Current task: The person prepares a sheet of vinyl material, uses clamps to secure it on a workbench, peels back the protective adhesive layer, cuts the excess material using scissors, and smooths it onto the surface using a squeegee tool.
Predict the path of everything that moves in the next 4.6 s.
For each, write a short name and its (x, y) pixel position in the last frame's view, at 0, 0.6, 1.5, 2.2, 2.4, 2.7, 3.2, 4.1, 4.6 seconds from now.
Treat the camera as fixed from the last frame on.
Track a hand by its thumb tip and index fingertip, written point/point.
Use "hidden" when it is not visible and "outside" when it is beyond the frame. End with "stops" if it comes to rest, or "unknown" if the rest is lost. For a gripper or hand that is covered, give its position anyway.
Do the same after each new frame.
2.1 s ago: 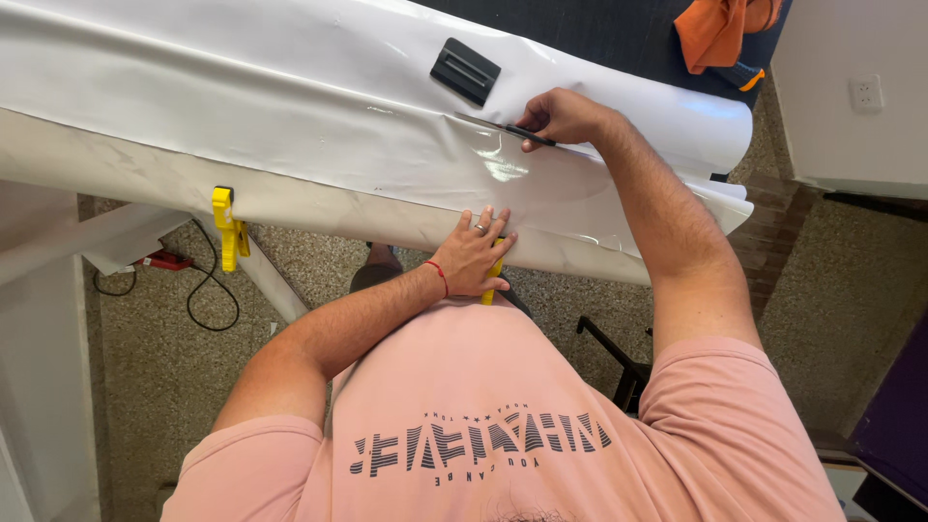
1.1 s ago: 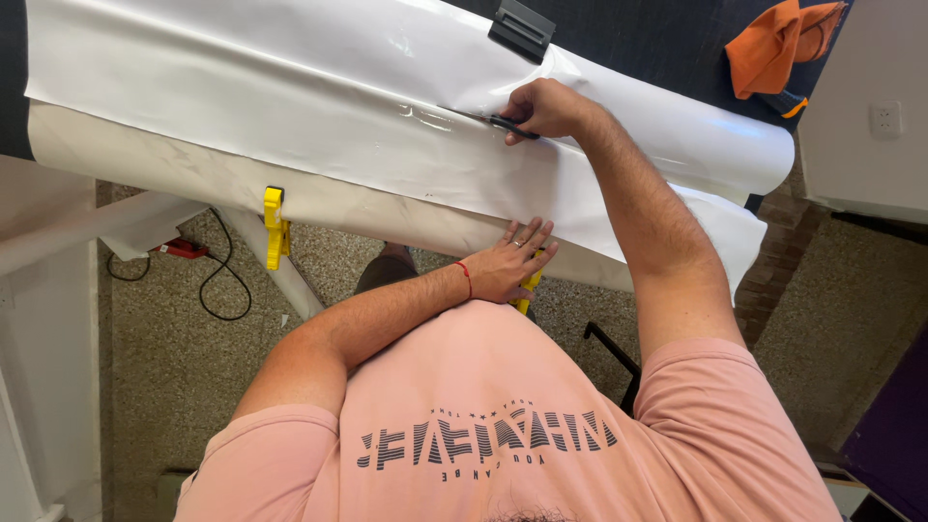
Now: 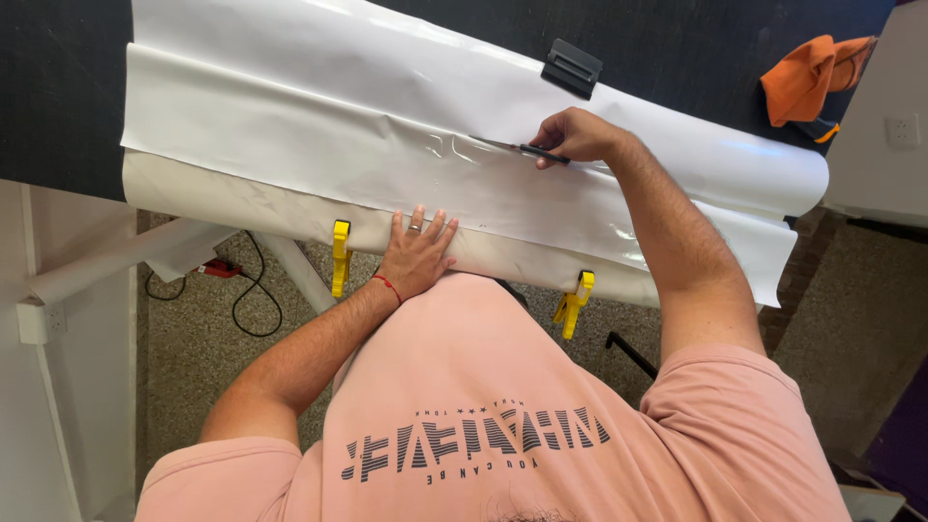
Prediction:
red and black scissors: (525, 148) (506, 138) (502, 141) (464, 132) (450, 129) (430, 121) (392, 109) (369, 104) (313, 88)
left hand: (455, 256)/(457, 219) (448, 260)/(461, 222) (446, 261)/(460, 222) (445, 261)/(460, 223) (446, 261)/(459, 222) (451, 259)/(460, 223) (454, 262)/(464, 222) (294, 183)/(217, 147) (295, 182)/(220, 148)
right hand: (536, 167)/(535, 146) (513, 160)/(516, 137) (510, 161)/(513, 140) (472, 155)/(475, 132) (459, 154)/(461, 129) (440, 143)/(438, 126) (401, 132)/(399, 113) (378, 129)/(385, 106) (320, 115)/(331, 93)

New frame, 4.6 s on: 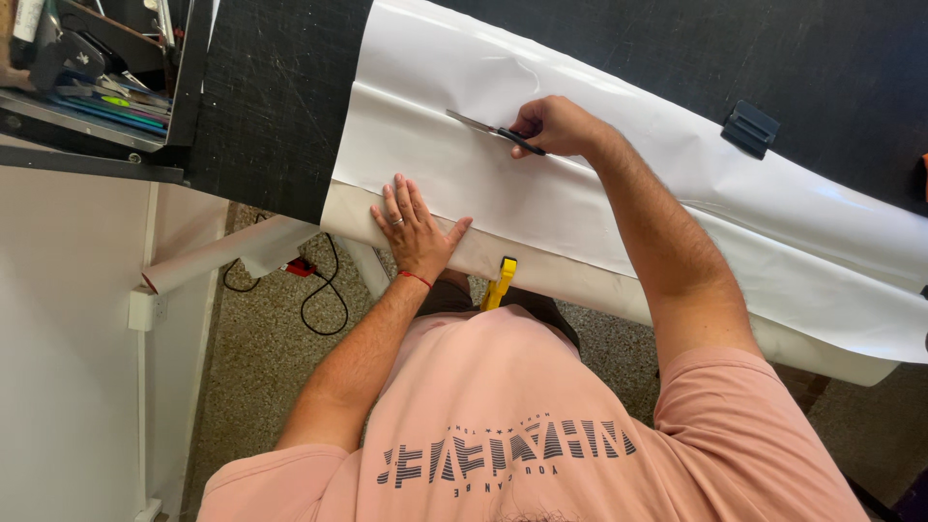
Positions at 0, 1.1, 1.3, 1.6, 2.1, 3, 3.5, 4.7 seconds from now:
red and black scissors: (502, 132) (447, 67) (625, 51) (682, 47) outside stops
black squeegee: (750, 129) (750, 129) (750, 129) (750, 129) (750, 129) (750, 129) (750, 129) (646, 300)
left hand: (472, 219)/(410, 183) (471, 216)/(407, 179) (471, 216)/(406, 177) (475, 214)/(406, 175) (480, 215)/(416, 178) (480, 212)/(414, 176) (476, 218)/(411, 182) (461, 204)/(403, 168)
right hand: (511, 160)/(517, 138) (473, 86)/(462, 59) (636, 82)/(633, 65) (702, 91)/(693, 73) (692, 165)/(740, 124) unknown

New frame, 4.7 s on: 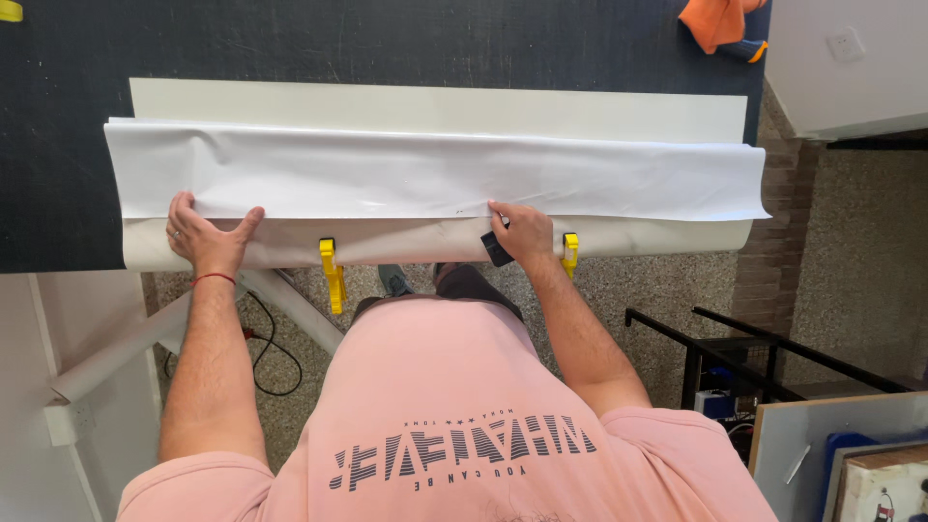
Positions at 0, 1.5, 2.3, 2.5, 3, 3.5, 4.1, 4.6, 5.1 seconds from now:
black squeegee: (497, 246) (470, 214) (547, 190) (565, 185) (607, 172) (671, 151) (631, 179) (689, 134) (611, 179)
marble-patterned vinyl sheet: (435, 210) (439, 204) (438, 207) (438, 206) (435, 208) (471, 210) (482, 211) (470, 204) (465, 205)
left hand: (260, 209)/(188, 193) (462, 181)/(457, 183) (458, 181)/(455, 179) (458, 180)/(454, 178) (457, 169)/(455, 170) (463, 169)/(460, 170) (464, 169)/(461, 171) (465, 156)/(462, 159) (461, 148)/(461, 149)
right hand: (496, 215)/(490, 205) (488, 218)/(477, 206) (516, 180)/(515, 184) (545, 185)/(546, 198) (613, 179)/(611, 169) (669, 172)/(674, 144) (651, 185)/(645, 168) (691, 148)/(693, 124) (634, 189)/(627, 167)

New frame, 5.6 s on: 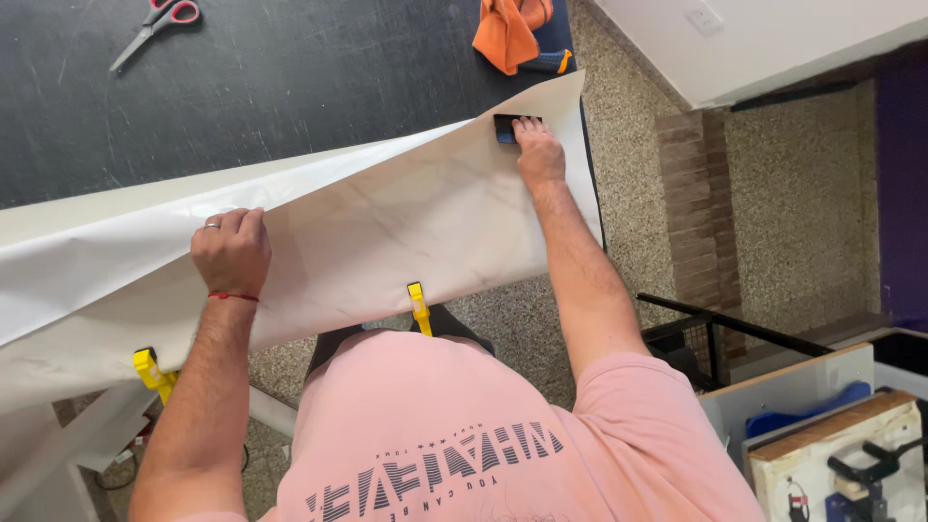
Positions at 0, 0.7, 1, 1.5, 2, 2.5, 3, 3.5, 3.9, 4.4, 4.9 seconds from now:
black squeegee: (515, 129) (389, 162) (367, 225) (341, 183) (309, 174) (295, 173) (264, 244) (221, 213) (219, 243) (213, 235) (216, 229)
marble-patterned vinyl sheet: (312, 261) (287, 254) (282, 252) (277, 259) (286, 253) (282, 251) (282, 254) (239, 258) (218, 257) (217, 252) (226, 238)
left hand: (255, 214)/(259, 215) (274, 201)/(274, 203) (275, 190)/(273, 191) (269, 180)/(267, 187) (269, 174)/(273, 178) (241, 185)/(243, 161) (69, 266)/(74, 264) outside outside (4, 250)/outside outside
right hand: (527, 145)/(513, 123) (400, 172)/(381, 154) (385, 225)/(364, 213) (356, 195)/(335, 176) (322, 181)/(303, 167) (291, 202)/(275, 188) (282, 251)/(253, 239) (249, 218)/(217, 201) (231, 268)/(213, 234) (207, 281)/(201, 224) (230, 243)/(219, 227)

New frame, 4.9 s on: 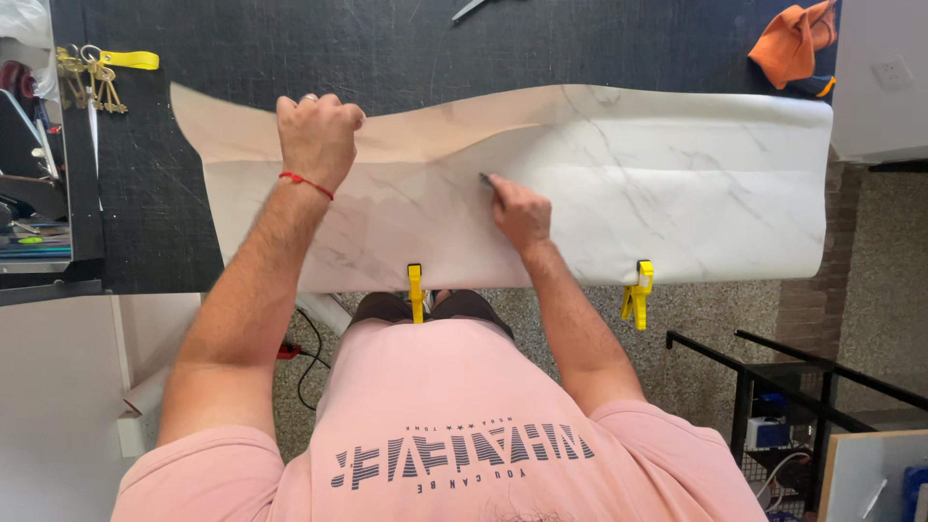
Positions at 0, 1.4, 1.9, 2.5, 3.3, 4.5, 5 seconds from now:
black squeegee: (487, 180) (451, 160) (453, 167) (389, 153) (290, 142) (309, 149) (357, 129)
marble-patterned vinyl sheet: (515, 188) (521, 193) (514, 191) (519, 182) (493, 180) (488, 179) (498, 186)
left hand: (338, 131)/(356, 133) (330, 97)/(317, 93) (254, 85)/(244, 83) (241, 84)/(246, 59) (239, 79)/(232, 53) (265, 157)/(250, 123) (355, 177)/(325, 134)
right hand: (494, 195)/(491, 179) (447, 151)/(467, 171) (450, 160)/(469, 180) (381, 152)/(400, 169) (283, 136)/(312, 154) (312, 158)/(299, 136) (356, 125)/(377, 124)

